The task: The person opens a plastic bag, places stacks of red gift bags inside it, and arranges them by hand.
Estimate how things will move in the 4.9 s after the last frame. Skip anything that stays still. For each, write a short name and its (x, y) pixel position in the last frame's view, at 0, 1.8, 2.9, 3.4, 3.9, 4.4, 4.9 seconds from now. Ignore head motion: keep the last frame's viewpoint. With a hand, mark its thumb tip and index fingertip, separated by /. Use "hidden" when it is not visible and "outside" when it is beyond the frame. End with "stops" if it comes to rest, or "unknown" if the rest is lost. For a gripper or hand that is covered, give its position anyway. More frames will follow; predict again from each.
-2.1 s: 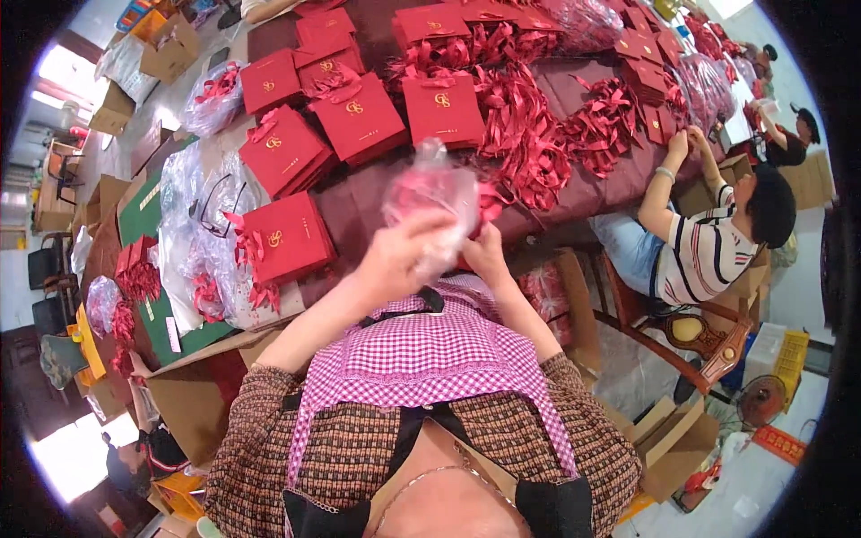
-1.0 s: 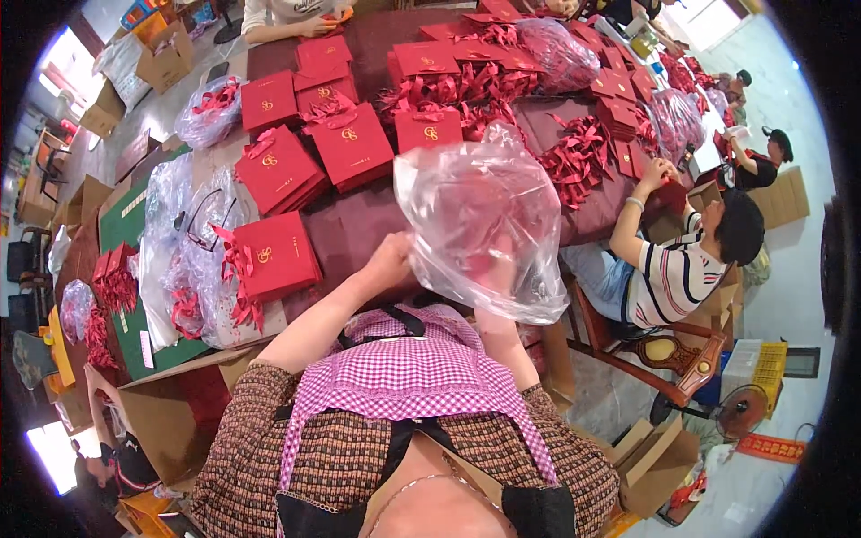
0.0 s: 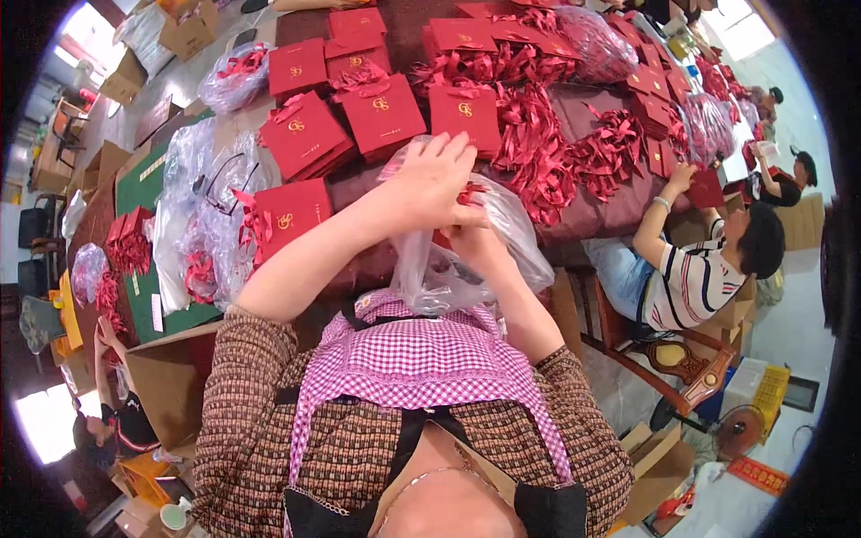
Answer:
clear plastic bag: (464, 235) (447, 205) (446, 207) (442, 209) (431, 209) (407, 215) (406, 205)
stack of red gift bags: (455, 208) (455, 223) (440, 214) (436, 222) (431, 212) (429, 217) (422, 207)
left hand: (476, 214)/(467, 154) (361, 152)/(370, 156) (383, 204)/(432, 206) (393, 219)/(375, 207) (369, 201)/(371, 201) (377, 228)/(372, 203) (402, 150)/(404, 149)
right hand: (447, 225)/(442, 215) (460, 235)/(451, 191) (459, 213)/(450, 205) (443, 223)/(440, 213) (433, 222)/(441, 208) (434, 213)/(437, 201) (430, 214)/(442, 186)

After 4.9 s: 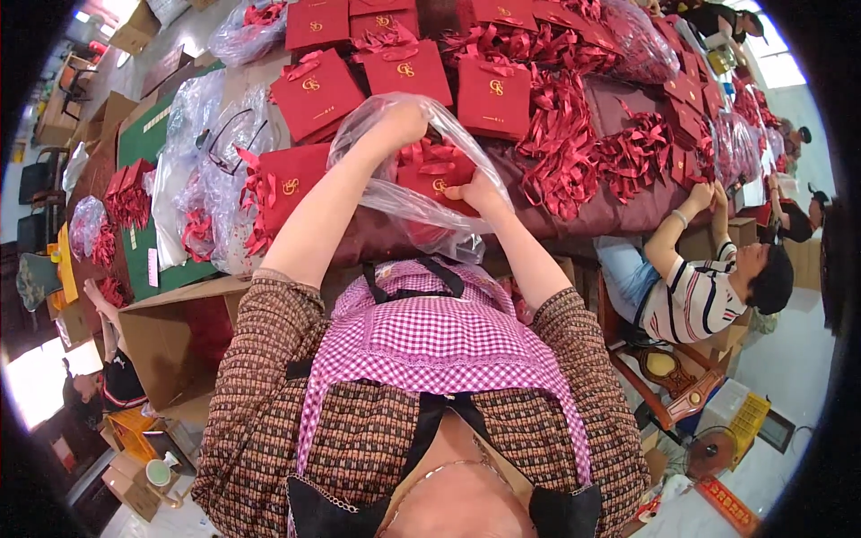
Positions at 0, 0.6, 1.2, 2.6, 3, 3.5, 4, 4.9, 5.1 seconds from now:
clear plastic bag: (420, 178) (423, 181) (418, 189) (440, 194) stops
stack of red gift bags: (436, 182) (438, 187) (442, 194) stops
stack of red gift bags: (494, 97) (494, 97) (494, 97) (494, 97) (492, 101) (482, 107) (486, 97) (495, 85) (508, 113)
left hand: (423, 120)/(425, 119) (428, 227)/(443, 172) (433, 233)/(446, 170) (424, 240)/(433, 178) (425, 239)/(434, 179) (428, 241)/(438, 184) (434, 239)/(445, 179) unknown
right hand: (444, 190)/(460, 162) (448, 193)/(454, 182) (453, 268)/(450, 251) (550, 164)/(547, 155) (514, 100)/(523, 101) (486, 113)/(498, 108) (493, 101)/(502, 98) (522, 119)/(536, 97) (515, 119)/(536, 92)

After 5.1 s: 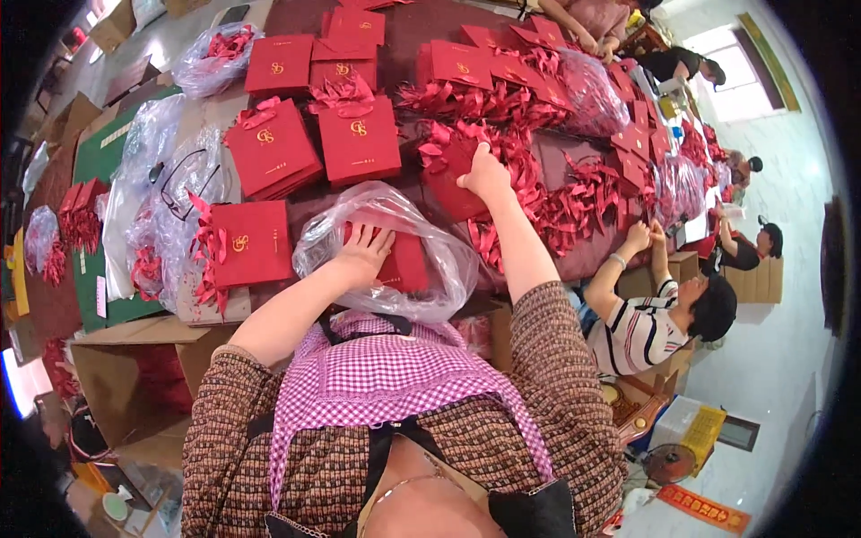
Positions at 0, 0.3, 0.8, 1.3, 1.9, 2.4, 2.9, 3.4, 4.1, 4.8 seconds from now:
stack of red gift bags: (457, 178) (490, 161) (462, 168) (499, 167) (648, 193) (581, 238) (387, 344) (395, 299) (391, 279) (395, 270)
right hand: (463, 181)/(486, 154) (501, 161)/(527, 142) (457, 188)/(473, 184) (510, 182)/(495, 171) (646, 205)/(639, 189) (590, 255)/(621, 224) (456, 318)/(452, 314) (393, 278)/(389, 279) (399, 258)/(396, 258) (393, 259)/(381, 254)

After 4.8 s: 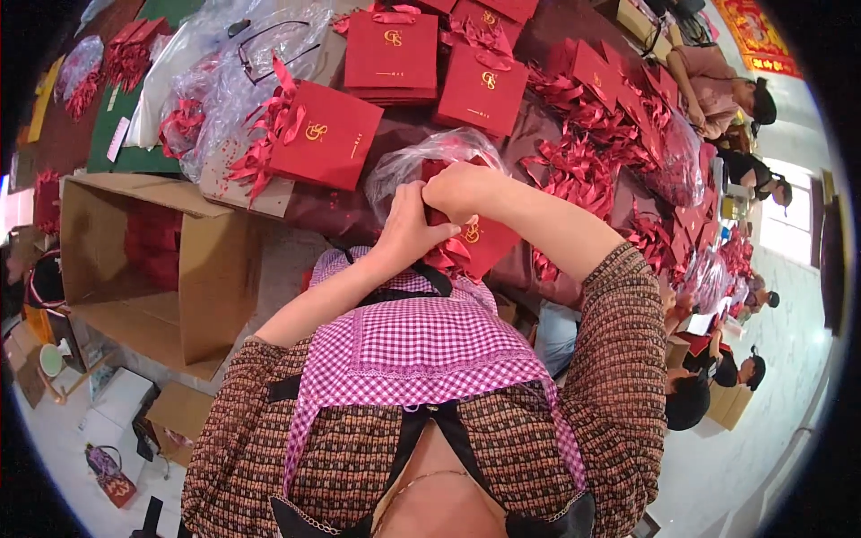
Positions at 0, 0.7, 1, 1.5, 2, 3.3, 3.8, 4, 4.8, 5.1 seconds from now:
clear plastic bag: (428, 164) (416, 171) (443, 162) (477, 171) (482, 185) (460, 179) (460, 179) (461, 176) (455, 181) (448, 188)
stack of red gift bags: (471, 231) (469, 229) (460, 219) (451, 217) (446, 205) (461, 188) (462, 187) (467, 187) (463, 187) (458, 187)
left hand: (452, 227)/(426, 188) (441, 227)/(432, 207) (431, 222)/(426, 207) (427, 216)/(421, 201) (423, 207)/(416, 195) (444, 198)/(426, 190) (428, 163)/(428, 141) (422, 153)/(421, 122) (411, 203)/(424, 173) (385, 220)/(398, 201)
right hand: (464, 218)/(452, 208) (439, 186)/(435, 175) (465, 149)/(454, 143) (516, 179)/(502, 156) (520, 209)/(516, 194) (455, 192)/(466, 160) unknown

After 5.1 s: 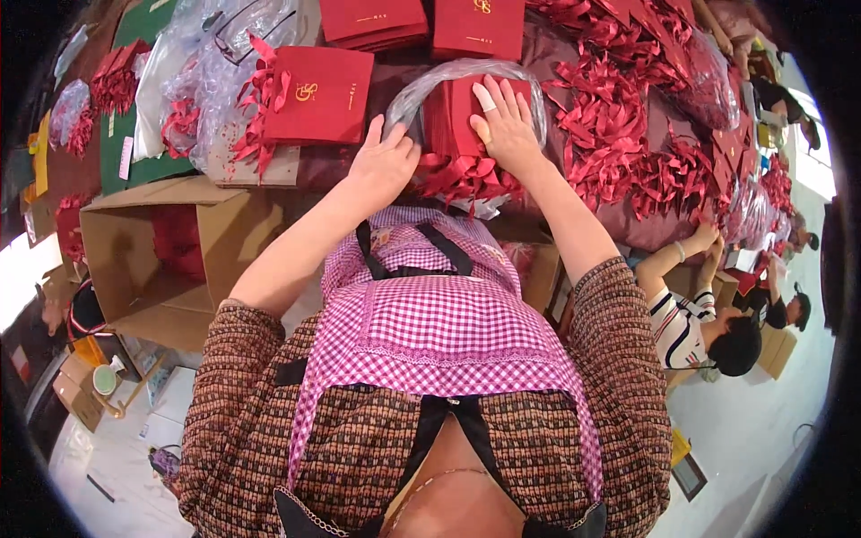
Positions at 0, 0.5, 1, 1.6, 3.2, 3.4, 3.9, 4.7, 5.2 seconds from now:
clear plastic bag: (465, 124) (468, 126) (479, 142) (477, 132) (512, 144) (505, 143) (499, 138) stops
left hand: (402, 166)/(413, 145) (413, 202)/(410, 196) (447, 231)/(451, 226) (488, 139)/(493, 92) (489, 151)/(509, 126) (487, 152)/(501, 129) (484, 157)/(486, 133) (484, 156)/(500, 129) (479, 160)/(501, 132)
right hand: (474, 120)/(480, 86) (471, 116)/(479, 83) (468, 117)/(477, 83) (495, 112)/(494, 80) (521, 191)/(517, 176) (507, 125)/(502, 108) (481, 100)/(477, 85) (542, 70)/(528, 56) (488, 28)/(487, 27)

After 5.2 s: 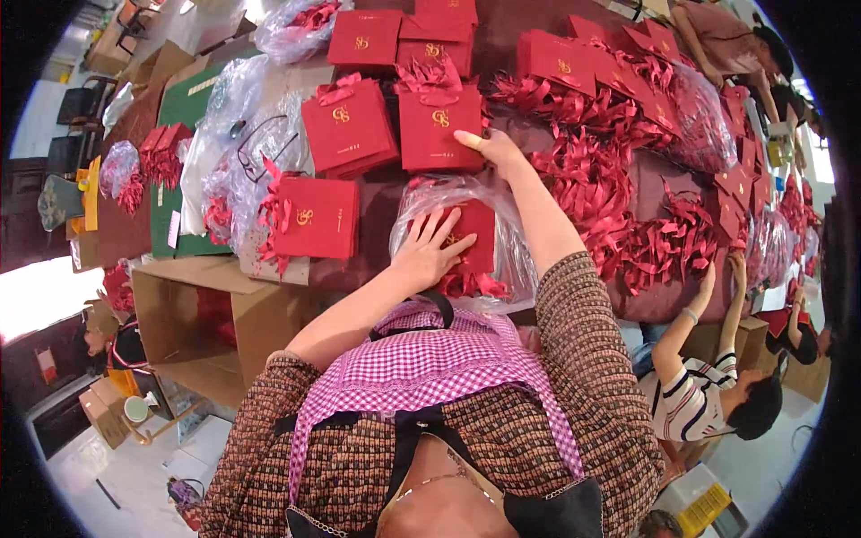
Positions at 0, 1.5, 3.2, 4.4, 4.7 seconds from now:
stack of red gift bags: (441, 128) (466, 121) (525, 132) (466, 257) (472, 248)
right hand: (457, 135)/(463, 129) (479, 123)/(495, 106) (554, 152)/(547, 142) (499, 259)/(492, 223) (505, 252)/(493, 224)

